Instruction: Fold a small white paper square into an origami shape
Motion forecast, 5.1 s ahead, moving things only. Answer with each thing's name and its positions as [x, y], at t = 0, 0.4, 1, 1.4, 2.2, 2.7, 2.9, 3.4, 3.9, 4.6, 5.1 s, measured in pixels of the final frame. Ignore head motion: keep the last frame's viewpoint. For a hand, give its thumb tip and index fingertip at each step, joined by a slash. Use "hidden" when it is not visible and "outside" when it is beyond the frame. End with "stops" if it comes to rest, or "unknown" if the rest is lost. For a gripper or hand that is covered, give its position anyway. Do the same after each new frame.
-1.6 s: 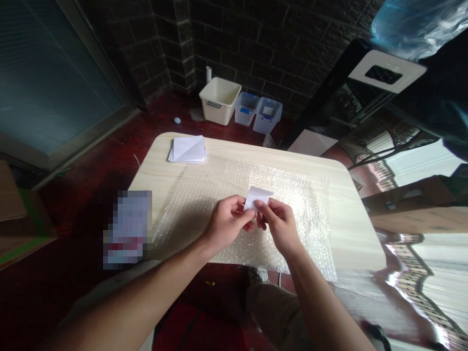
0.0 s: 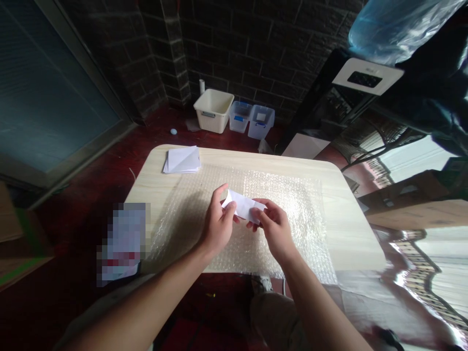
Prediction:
small white folded paper: [244, 206] [249, 206] [252, 205] [250, 211] [243, 209] [243, 217] [242, 207] [236, 204] [234, 202] [233, 202] [236, 205]
left hand: [238, 202]/[230, 186] [243, 207]/[243, 205] [238, 200]/[243, 201] [243, 201]/[256, 212] [243, 211]/[255, 209] [245, 218]/[244, 212] [236, 202]/[223, 186] [239, 205]/[240, 207] [236, 200]/[241, 206] [244, 211]/[247, 209] [238, 210]/[246, 209]
right hand: [252, 208]/[251, 205] [262, 203]/[261, 197] [262, 203]/[267, 193] [262, 204]/[266, 195] [259, 204]/[261, 194] [255, 209]/[258, 213] [255, 207]/[259, 210] [251, 220]/[245, 207] [243, 224]/[238, 214] [243, 222]/[241, 226] [251, 215]/[249, 218]

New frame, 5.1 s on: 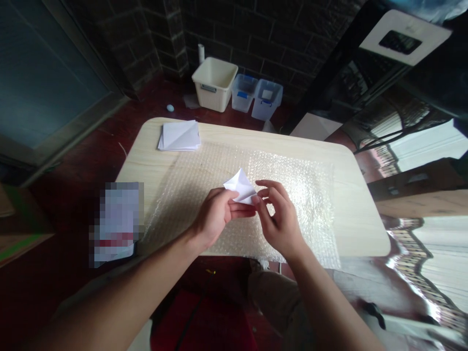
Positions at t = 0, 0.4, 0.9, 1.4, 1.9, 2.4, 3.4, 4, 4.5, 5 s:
small white folded paper: [241, 187] [243, 186] [239, 184] [241, 185] [240, 184] [253, 181] stops
left hand: [242, 192]/[251, 192] [256, 204]/[261, 199] [255, 196]/[258, 196] [258, 195]/[259, 195] [258, 196]/[259, 195] [254, 192]/[252, 179] [253, 192]/[253, 181] [252, 190]/[253, 183] [253, 190]/[255, 183] [249, 189]/[250, 191]

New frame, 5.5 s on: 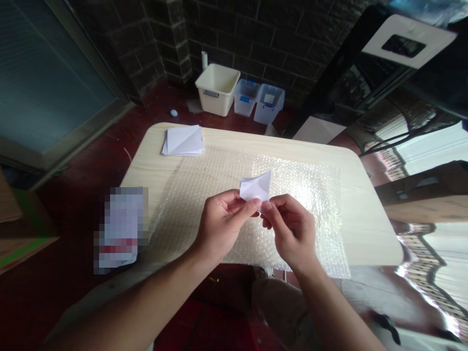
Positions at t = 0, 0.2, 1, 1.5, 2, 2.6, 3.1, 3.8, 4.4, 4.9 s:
small white folded paper: [256, 188] [254, 191] [248, 187] [245, 190] [238, 196] [237, 194] [237, 194] [237, 194] [235, 195] [238, 198]
left hand: [263, 198]/[263, 198] [262, 199]/[262, 200] [258, 195]/[258, 194] [258, 195]/[259, 197] [260, 198]/[257, 200] [257, 195]/[255, 196] [258, 195]/[256, 198] [253, 193]/[251, 196] [254, 193]/[252, 197] [257, 195]/[254, 199]
right hand: [264, 204]/[264, 214] [264, 205]/[264, 215] [261, 209]/[264, 197] [263, 208]/[259, 195] [265, 208]/[257, 198] [263, 209]/[259, 201] [264, 209]/[259, 200] [258, 209]/[262, 202] [260, 205]/[260, 211] [258, 208]/[259, 214]

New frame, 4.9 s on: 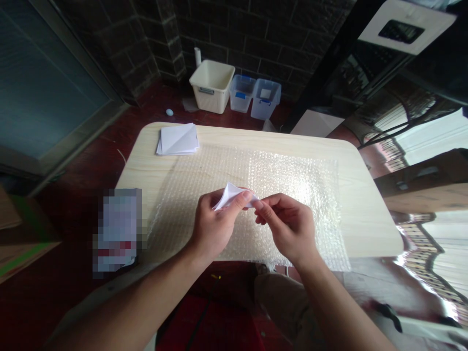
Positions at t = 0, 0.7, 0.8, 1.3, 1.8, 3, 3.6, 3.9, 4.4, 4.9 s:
small white folded paper: [233, 195] [235, 194] [237, 193] [242, 194] [253, 191] [260, 190] [259, 189] [259, 188] [271, 195] [271, 197]
left hand: [252, 192]/[250, 196] [254, 195]/[252, 206] [254, 195]/[252, 207] [257, 200]/[256, 207] [262, 202]/[263, 205] [249, 190]/[252, 209] [252, 193]/[255, 211] [256, 196]/[258, 213] [263, 205]/[261, 220] [266, 206]/[267, 224]
right hand: [254, 204]/[255, 211] [255, 204]/[254, 219] [256, 203]/[256, 219] [256, 205]/[258, 219] [263, 200]/[263, 215] [266, 197]/[269, 220] [264, 197]/[266, 221] [264, 196]/[265, 215] [265, 215]/[262, 230] [265, 218]/[276, 260]

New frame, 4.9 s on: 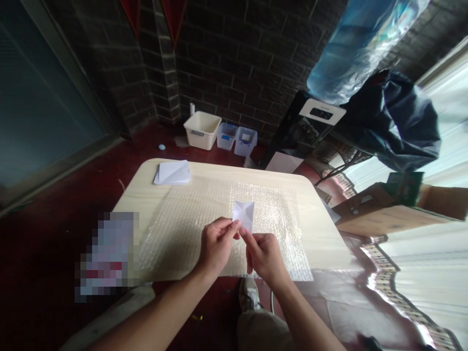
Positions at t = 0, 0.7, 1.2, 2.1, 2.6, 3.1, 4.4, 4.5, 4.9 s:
small white folded paper: [243, 215] [214, 217] [202, 205] [234, 209] [237, 207] [222, 204] [216, 203] [218, 204] [225, 210]
left hand: [240, 222]/[241, 238] [212, 223]/[212, 239] [196, 206]/[195, 224] [233, 211]/[230, 226] [236, 211]/[232, 226] [221, 207]/[217, 222] [219, 204]/[221, 203] [221, 207]/[222, 205] [220, 208]/[212, 196]
right hand: [238, 230]/[248, 266] [220, 236]/[216, 249] [203, 215]/[202, 232] [237, 210]/[234, 226] [239, 211]/[234, 228] [219, 216]/[223, 237] [226, 214]/[227, 217] [227, 213]/[233, 212] [231, 211]/[233, 218]

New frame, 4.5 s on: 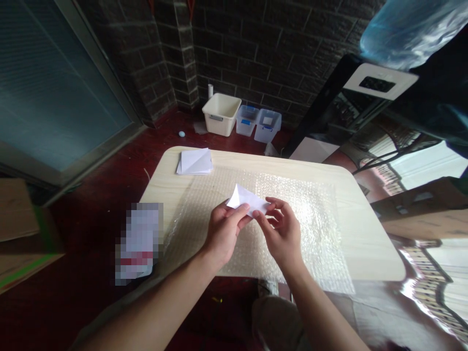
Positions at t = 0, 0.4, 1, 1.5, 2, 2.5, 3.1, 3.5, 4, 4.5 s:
small white folded paper: [246, 200] [254, 206] [244, 221] [240, 224] [238, 226] [239, 227] [240, 225] [242, 214] [236, 195] [240, 200]
left hand: [251, 204]/[251, 202] [249, 205]/[239, 190] [245, 214]/[244, 218] [246, 212]/[245, 216] [246, 209]/[245, 216] [248, 213]/[247, 216] [249, 210]/[247, 217] [242, 196]/[239, 192] [252, 212]/[251, 224] [256, 208]/[254, 204]
right hand: [257, 211]/[263, 209] [262, 209]/[262, 216] [253, 218]/[252, 215] [256, 225]/[250, 215] [257, 229]/[243, 219] [252, 225]/[248, 223] [253, 221]/[252, 233] [258, 215]/[259, 227] [254, 201]/[251, 220] [255, 205]/[253, 204]

